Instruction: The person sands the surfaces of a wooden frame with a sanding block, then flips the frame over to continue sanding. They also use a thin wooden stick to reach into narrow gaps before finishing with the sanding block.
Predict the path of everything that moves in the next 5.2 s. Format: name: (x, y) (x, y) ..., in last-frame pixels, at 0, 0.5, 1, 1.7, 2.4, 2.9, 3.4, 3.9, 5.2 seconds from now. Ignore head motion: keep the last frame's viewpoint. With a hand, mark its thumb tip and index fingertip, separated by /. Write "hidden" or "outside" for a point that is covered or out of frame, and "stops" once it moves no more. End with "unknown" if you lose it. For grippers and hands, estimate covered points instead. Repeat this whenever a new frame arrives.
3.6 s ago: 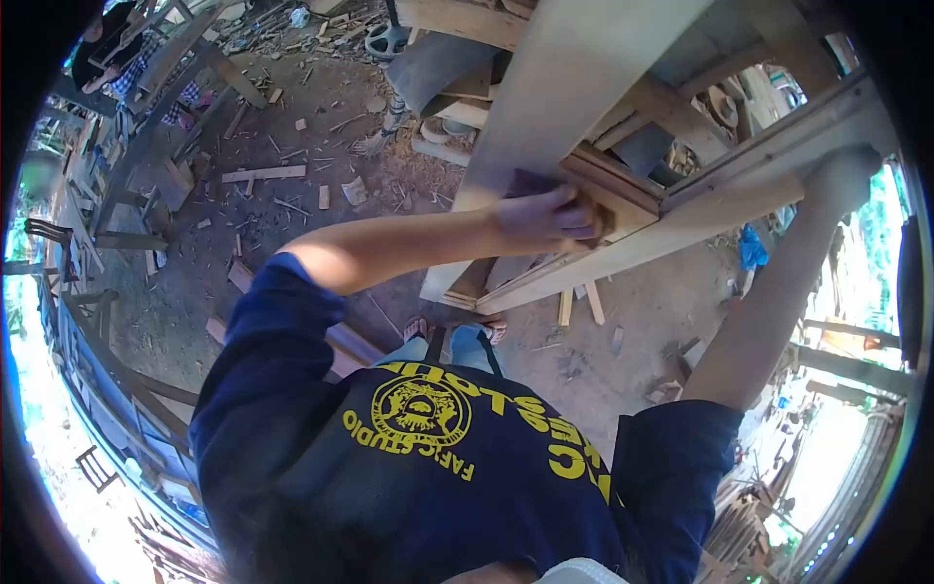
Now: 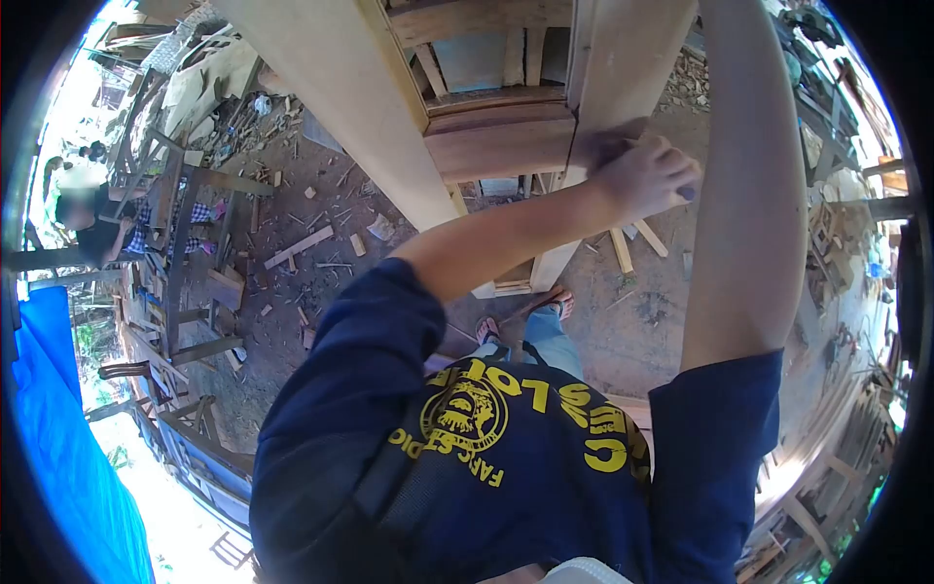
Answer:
sanding block wrapped in dark sandpaper: hidden hidden (596, 211) (383, 203) (297, 132) (263, 38) (314, 135) (213, 12) (372, 185)

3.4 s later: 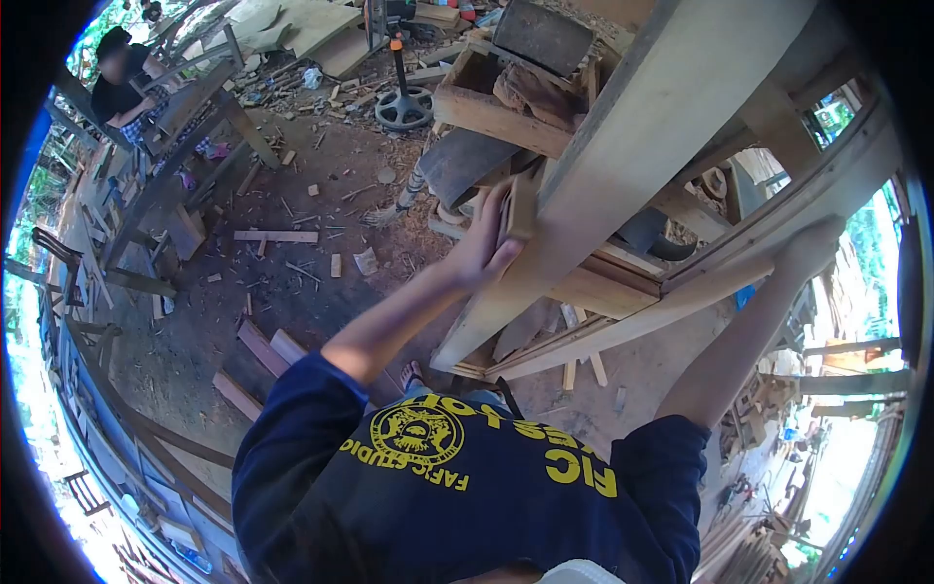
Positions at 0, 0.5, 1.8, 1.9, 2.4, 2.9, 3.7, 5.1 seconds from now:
sanding block wrapped in dark sandpaper: (515, 213) (603, 75) (485, 262) (492, 250) (525, 189) (540, 177) (510, 223) (486, 253)
left hand: (523, 245)/(508, 180) (608, 114)/(583, 63) (490, 285)/(482, 238) (496, 275)/(490, 227) (533, 212)/(524, 162) (545, 207)/(534, 140) (516, 248)/(505, 191) (491, 273)/(484, 230)

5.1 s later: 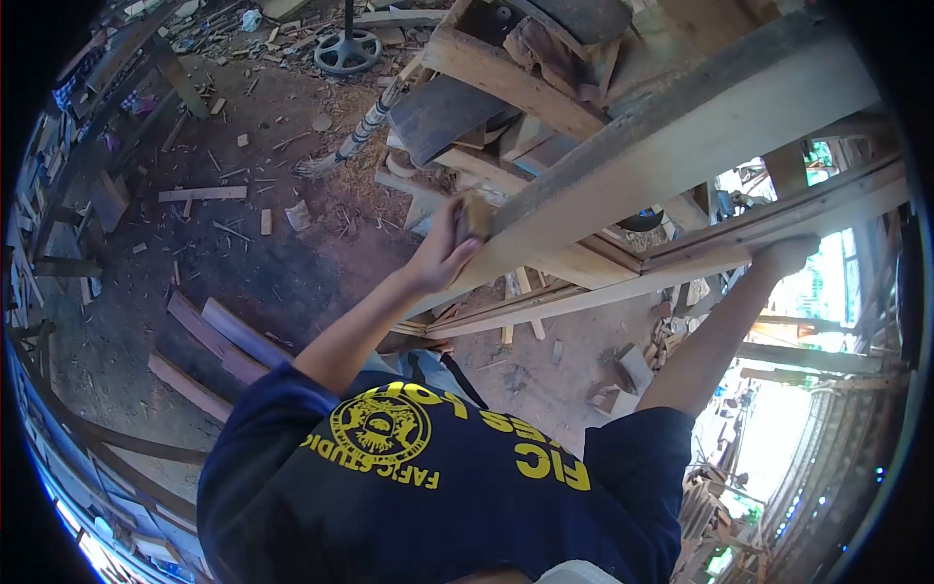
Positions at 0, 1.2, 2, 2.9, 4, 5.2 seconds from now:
sanding block wrapped in dark sandpaper: (473, 220) (475, 226) (477, 226) (494, 202) (657, 80) (659, 90)
left hand: (479, 244)/(469, 194) (479, 255)/(469, 197) (481, 255)/(467, 197) (503, 221)/(484, 173) (676, 114)/(635, 52) (670, 142)/(639, 66)

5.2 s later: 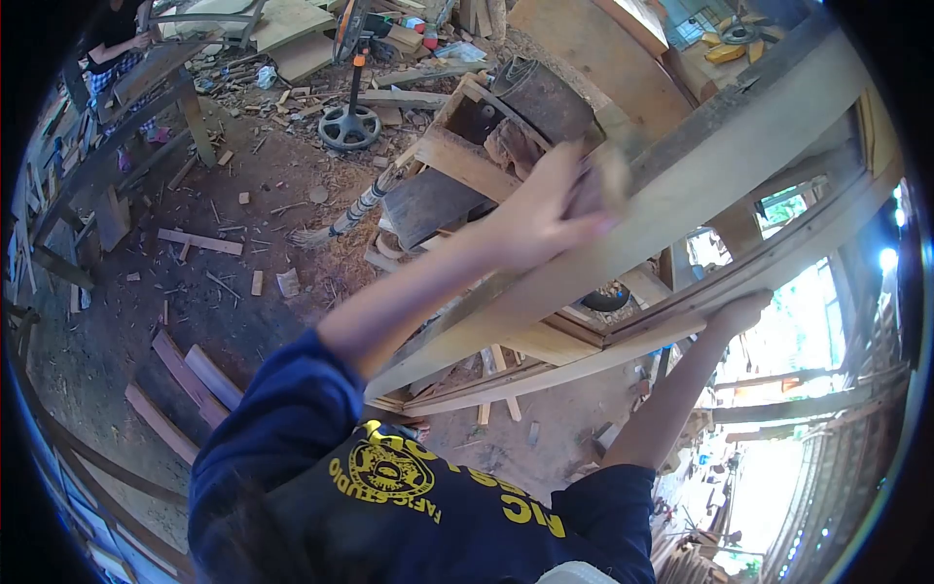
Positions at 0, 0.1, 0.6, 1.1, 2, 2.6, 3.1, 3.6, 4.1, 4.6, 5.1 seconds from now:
sanding block wrapped in dark sandpaper: (601, 185) (496, 256) (680, 113) (541, 224) (419, 333) (399, 405) (469, 426) (535, 433) (616, 398) (644, 356) hidden
left hand: (607, 229)/(589, 165) (501, 296)/(494, 234) (703, 134)/(667, 97) (541, 255)/(535, 191) (427, 338)/(418, 310) (379, 373)/(409, 382) (456, 382)/(461, 388) (546, 423)/(531, 404) (592, 372)/(604, 353) (593, 337)/(595, 321) unknown
right hand: (768, 293)/(751, 278) (769, 293)/(750, 278) (765, 292)/(752, 282) (769, 292)/(754, 279) (770, 290)/(748, 281) (568, 372)/(580, 364) (541, 412)/(489, 382) (578, 424)/(551, 397) (618, 411)/(618, 388) (654, 359)/(652, 337) unknown

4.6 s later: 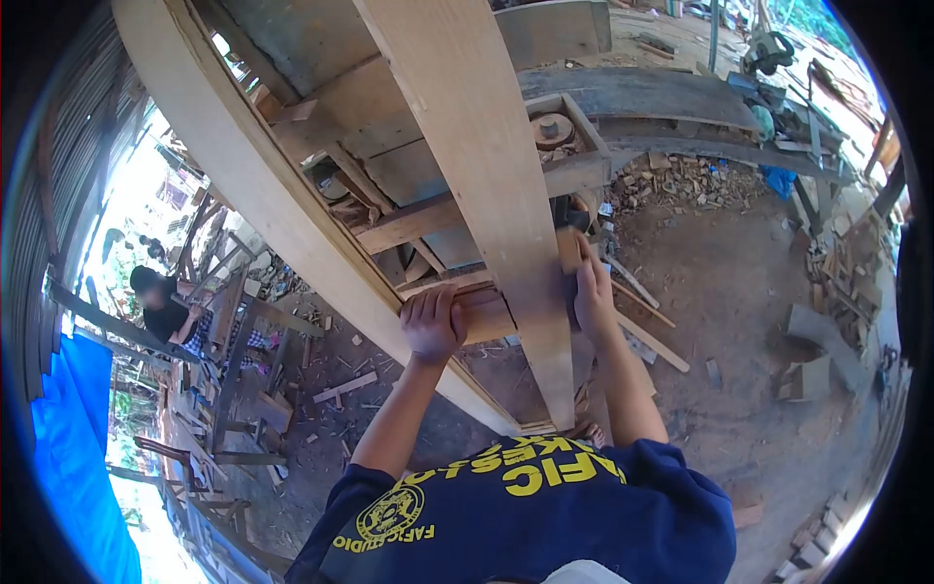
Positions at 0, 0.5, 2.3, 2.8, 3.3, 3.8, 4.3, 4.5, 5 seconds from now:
sanding block wrapped in dark sandpaper: (571, 263) hidden (563, 218) (570, 296) (570, 303) (571, 310) (580, 357) (577, 355) (577, 369)

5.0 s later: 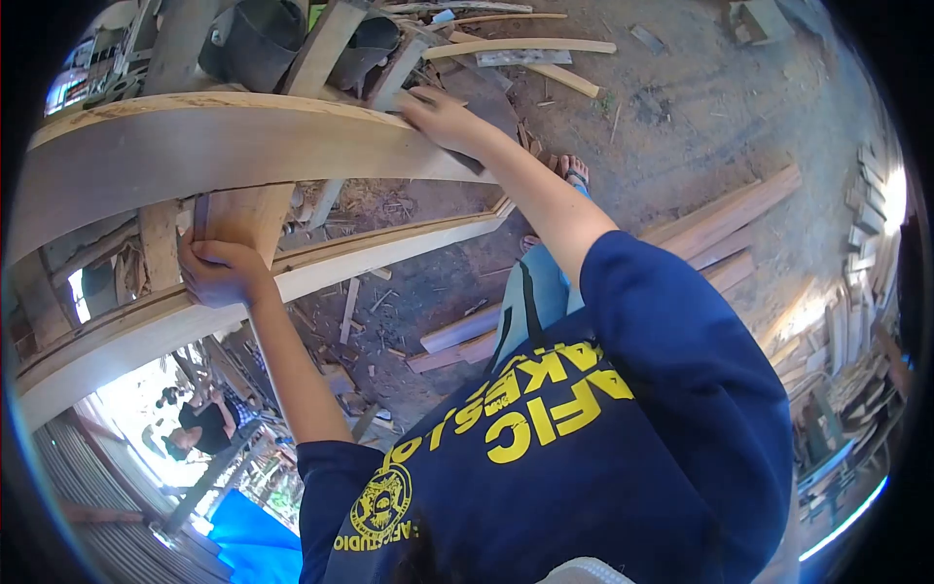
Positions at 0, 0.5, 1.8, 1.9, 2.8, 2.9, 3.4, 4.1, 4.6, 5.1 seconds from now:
sanding block wrapped in dark sandpaper: (438, 134) (391, 115) (437, 100) (409, 88) (383, 86) (386, 84) (390, 81) (403, 77) hidden hidden
left hand: (195, 241)/(194, 228) (197, 241)/(188, 232) (192, 241)/(195, 225) (189, 240)/(193, 224) (199, 248)/(193, 243) (200, 249)/(194, 243) (199, 248)/(193, 246) (198, 251)/(198, 251) (197, 246)/(198, 247) (190, 241)/(197, 233)
right hand: (398, 108)/(422, 120) (332, 95)/(353, 105) (417, 95)/(442, 67) (390, 87)/(415, 60) (353, 65)/(375, 62) (352, 61)/(380, 57) (355, 58)/(374, 53) (366, 67)/(379, 59) (335, 59)/(338, 48) (456, 104)/(471, 106)

